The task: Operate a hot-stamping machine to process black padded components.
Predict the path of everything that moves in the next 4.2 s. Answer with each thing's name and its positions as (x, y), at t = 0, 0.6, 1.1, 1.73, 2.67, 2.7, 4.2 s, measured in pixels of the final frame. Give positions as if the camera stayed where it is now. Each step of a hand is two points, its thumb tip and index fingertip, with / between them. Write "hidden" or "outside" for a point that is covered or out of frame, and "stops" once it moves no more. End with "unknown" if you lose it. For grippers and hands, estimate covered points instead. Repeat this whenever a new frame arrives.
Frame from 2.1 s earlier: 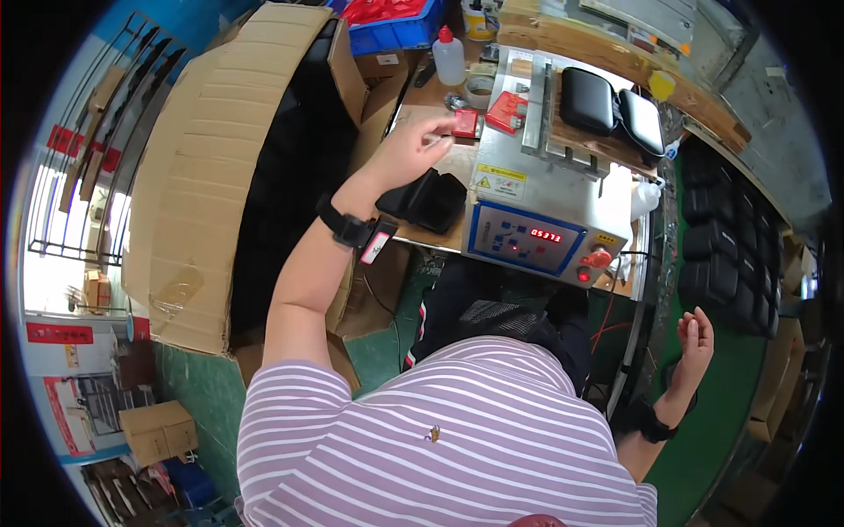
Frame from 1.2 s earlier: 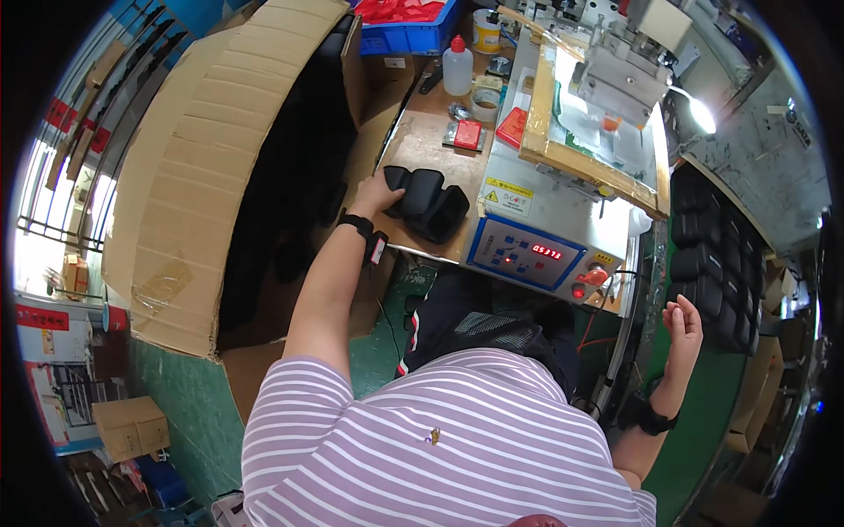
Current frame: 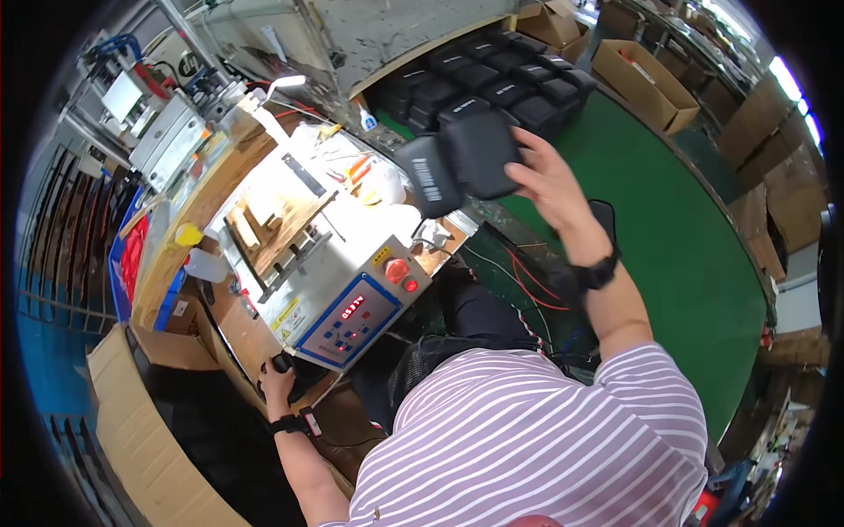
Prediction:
black padded case: (459, 163) (567, 206) (553, 207) stops
black padded case: (285, 365) (281, 375) (271, 386) (278, 321) (261, 208) stops
black padded case: (295, 363) (295, 363) (295, 363) (295, 363) (295, 363) (295, 363) (346, 315)
left hand: (291, 369)/(265, 358) (285, 379)/(269, 365) (268, 394)/(246, 381) (251, 366)/(258, 352) (264, 276)/(231, 244) (260, 292)/(225, 260) (298, 382)/(261, 365)
right hand: (510, 168)/(512, 132) (595, 222)/(604, 218) (493, 201)/(483, 189) (308, 253)/(293, 235) (368, 141)/(361, 122) (386, 141)/(378, 122) (332, 312)/(321, 296)

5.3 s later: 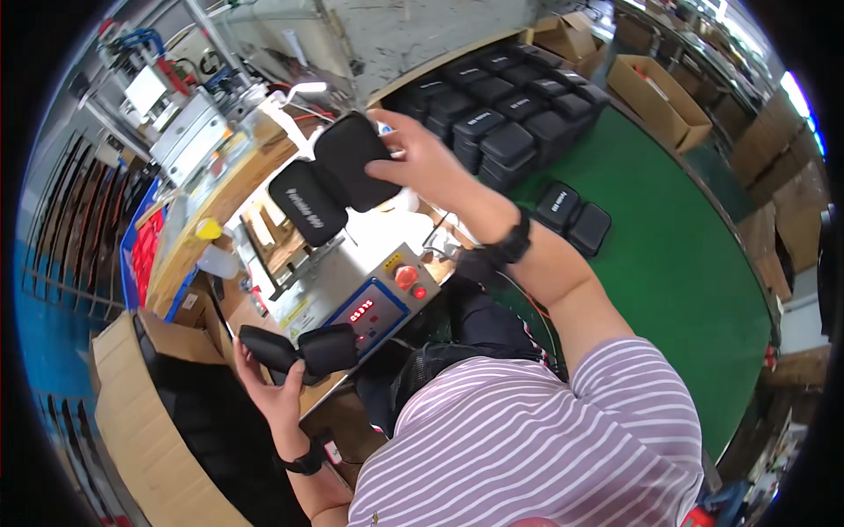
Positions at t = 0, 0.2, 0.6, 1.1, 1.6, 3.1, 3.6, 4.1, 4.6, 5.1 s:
black padded case: (335, 179) (494, 169) (578, 221) (566, 217) (566, 217) (566, 217) (566, 217) (566, 217) hidden hidden
black padded case: (299, 350) (290, 349) (270, 273) (312, 192) (307, 195) hidden (305, 193) (377, 168) (574, 216) (574, 213)
black padded case: (294, 369) (294, 369) (294, 369) (294, 369) (294, 369) (303, 367) (305, 364) (300, 370) (235, 339) (300, 195)
left hand: (299, 365)/(238, 341) (288, 359)/(228, 336) (260, 291)/(212, 263) (289, 189)/(270, 174) (286, 201)/(268, 193) (300, 374)/(275, 373) (302, 372)/(277, 372) (294, 378)/(272, 379) (220, 359)/(193, 346) (279, 200)/(255, 189)
right hand: (370, 174)/(371, 121) (538, 175)/(544, 137) (608, 228)/(632, 211) (558, 214)/(561, 191) (554, 217)/(552, 200) (447, 201)/(438, 186) (327, 173)/(330, 138) (420, 164)/(426, 115) (599, 229)/(613, 217) (563, 219)/(566, 194)

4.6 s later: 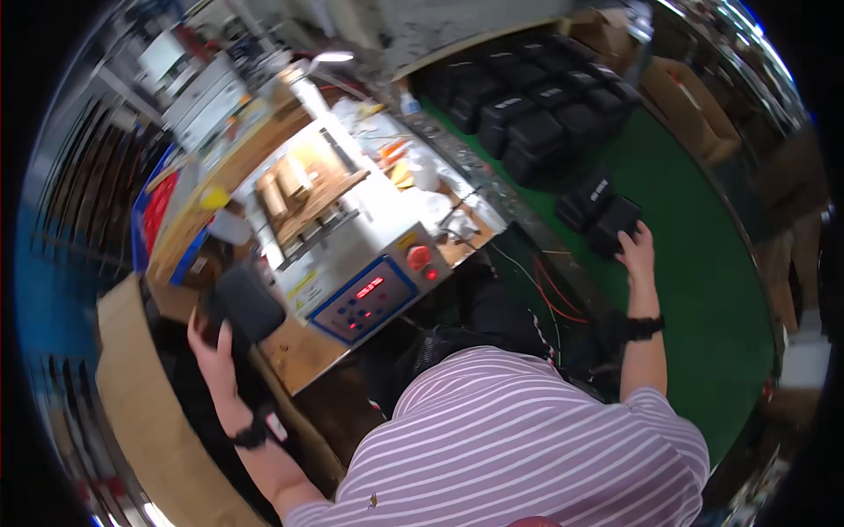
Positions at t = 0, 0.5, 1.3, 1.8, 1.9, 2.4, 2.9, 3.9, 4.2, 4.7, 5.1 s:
black padded case: (240, 306) (320, 163) (296, 181) hidden hidden hidden (325, 160) (601, 212) stops
black padded case: hidden hidden (262, 455) (278, 440) (269, 429) (280, 382) (290, 384) (242, 306) (278, 207) (326, 163) (311, 168)
left hand: (222, 324)/(197, 309) (297, 167)/(274, 153) (288, 376)/(262, 373) (296, 421)/(287, 427) (292, 418)/(285, 422) (285, 384)/(274, 380) (282, 389)/(275, 393) (218, 322)/(200, 304) (253, 210)/(233, 191) (318, 155)/(293, 153) (245, 276)/(229, 260)
right hand: (622, 233)/(637, 223) (589, 218)/(595, 193) (523, 198)/(521, 194) (529, 198)/(525, 195) (528, 197)/(526, 195) (504, 194)/(500, 191) (357, 134)/(362, 112) (632, 242)/(648, 228) (641, 236)/(660, 219) (615, 220)/(620, 200) (603, 205)/(601, 188)

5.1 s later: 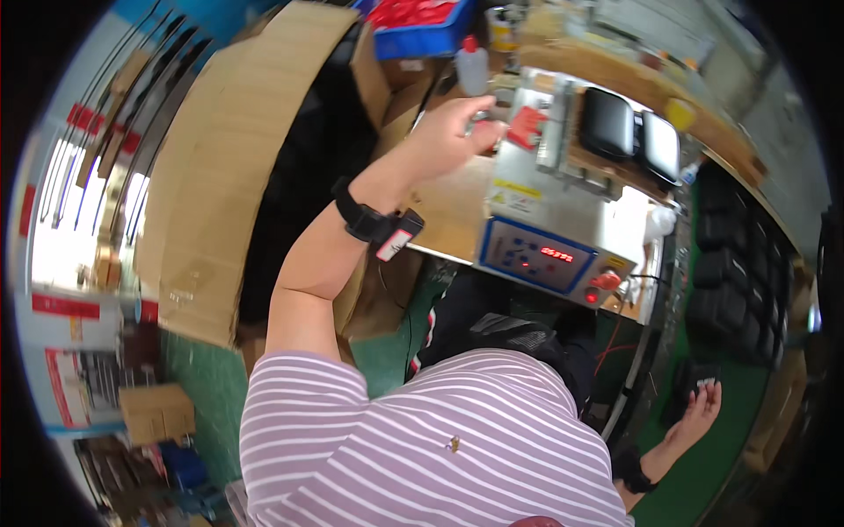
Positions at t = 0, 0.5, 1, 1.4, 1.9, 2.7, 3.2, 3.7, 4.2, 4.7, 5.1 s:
black padded case: (629, 134) (629, 134) (630, 140) (630, 145) (631, 151) (698, 389) (705, 390) stops
black padded case: hidden (359, 191) (385, 198) (413, 218) (426, 223) (414, 203) (536, 130) (629, 145) (625, 134) stops
left hand: (498, 134)/(487, 103) (366, 213)/(348, 195) (388, 216)/(373, 199) (403, 253)/(408, 222) (420, 221)/(421, 195) (404, 200)/(397, 167) (519, 113)/(504, 79) (633, 129)/(616, 103) (502, 190)/(515, 176) (347, 189)/(335, 186) (345, 194)/(327, 189)
right hand: (707, 394)/(716, 383) (708, 351)/(715, 336) (699, 317)/(703, 304) (696, 196)/(696, 183) (675, 168)/(692, 148) (699, 420)/(719, 425) (672, 305)/(673, 299) (675, 308)/(674, 303) (681, 311)/(681, 305) (691, 314)/(690, 312) (694, 315)/(691, 315)

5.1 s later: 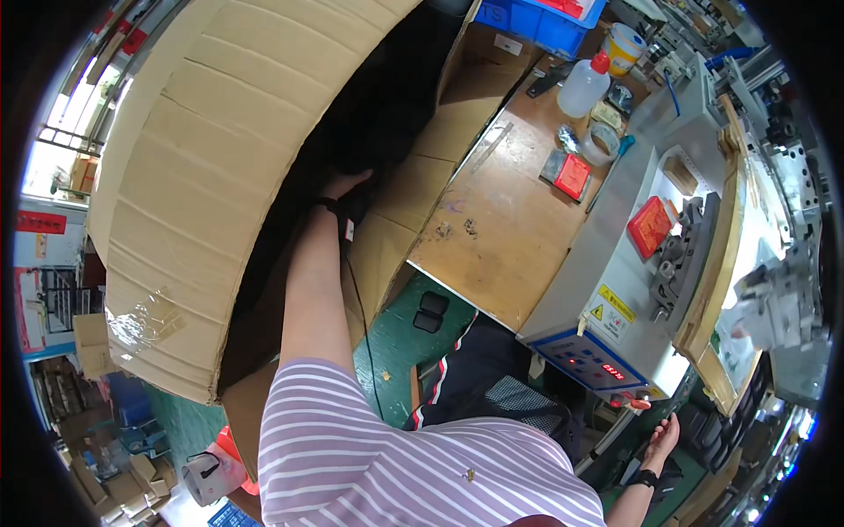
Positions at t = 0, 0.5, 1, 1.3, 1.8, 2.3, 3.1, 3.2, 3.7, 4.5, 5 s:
black padded case: (736, 303) (736, 303) (736, 303) (736, 303) (736, 303) (736, 303) (736, 303) (736, 303) (736, 297) (647, 483) (658, 495)
bunch of black padded cases: hidden hidden (395, 127) (406, 130) (399, 116) (411, 116) (496, 276) (502, 275) (550, 320) (546, 297) (543, 294)
black padded case: hidden hidden hidden hidden hidden hidden (503, 217) (506, 217) (521, 232) hidden hidden
left hand: (369, 173)/(346, 155) (351, 188)/(334, 181) (363, 117)/(352, 120) (379, 136)/(363, 136) (355, 119)/(366, 122) (366, 122)/(374, 132) (455, 233)/(445, 225) (458, 233)/(444, 225) (469, 236)/(484, 210) (476, 223)/(496, 203) (474, 220)/(495, 200)
right hand: (676, 417)/(673, 414) (675, 416)/(672, 412) (674, 418)/(671, 413) (674, 420)/(671, 416) (673, 419)/(670, 416) (673, 417)/(669, 415) (713, 385)/(709, 378) (725, 379)/(721, 371) (748, 309)/(767, 296) (641, 514)/(641, 515) (631, 483)/(641, 475)

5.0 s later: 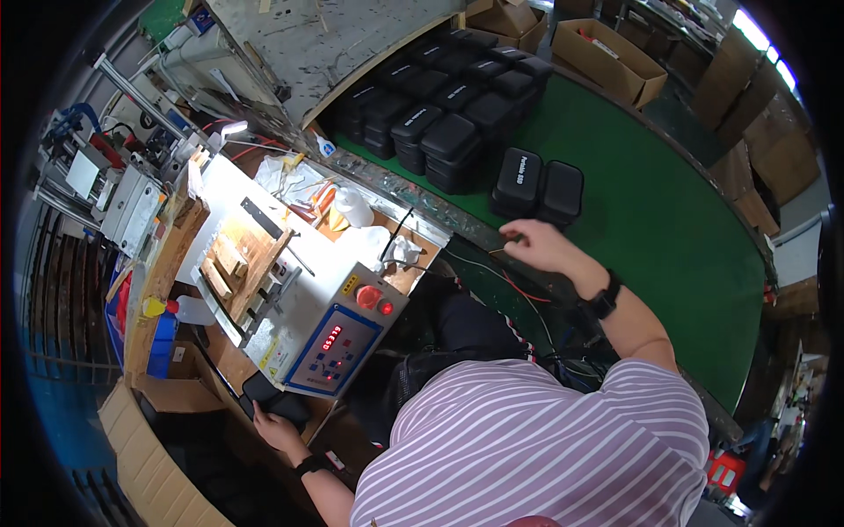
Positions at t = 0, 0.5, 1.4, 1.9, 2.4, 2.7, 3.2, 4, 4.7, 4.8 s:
black padded case: (541, 186) (560, 143) (570, 112) (575, 98) stops
bunch of black padded cases: (276, 402) (280, 402) (267, 399) (261, 422) stops
black padded case: hidden hidden (259, 385) (259, 392) (247, 396) (223, 347) (257, 230) (246, 231) hidden hidden
left hand: (266, 416)/(253, 402) (266, 418)/(252, 407) (274, 400)/(279, 403) (266, 407)/(234, 393) (243, 413)/(212, 389) (211, 369)/(179, 337) (242, 232)/(222, 231) (250, 373)/(248, 371) (309, 395)/(304, 390) (310, 393)/(300, 390)
right hand: (514, 242)/(510, 224) (531, 191)/(525, 169) (532, 132)/(528, 126) (455, 205)/(451, 205) (454, 207)/(451, 210) (453, 207)/(450, 210) (452, 208)/(449, 211) (452, 203)/(449, 205) (437, 213)/(437, 215) (423, 214)/(422, 215)

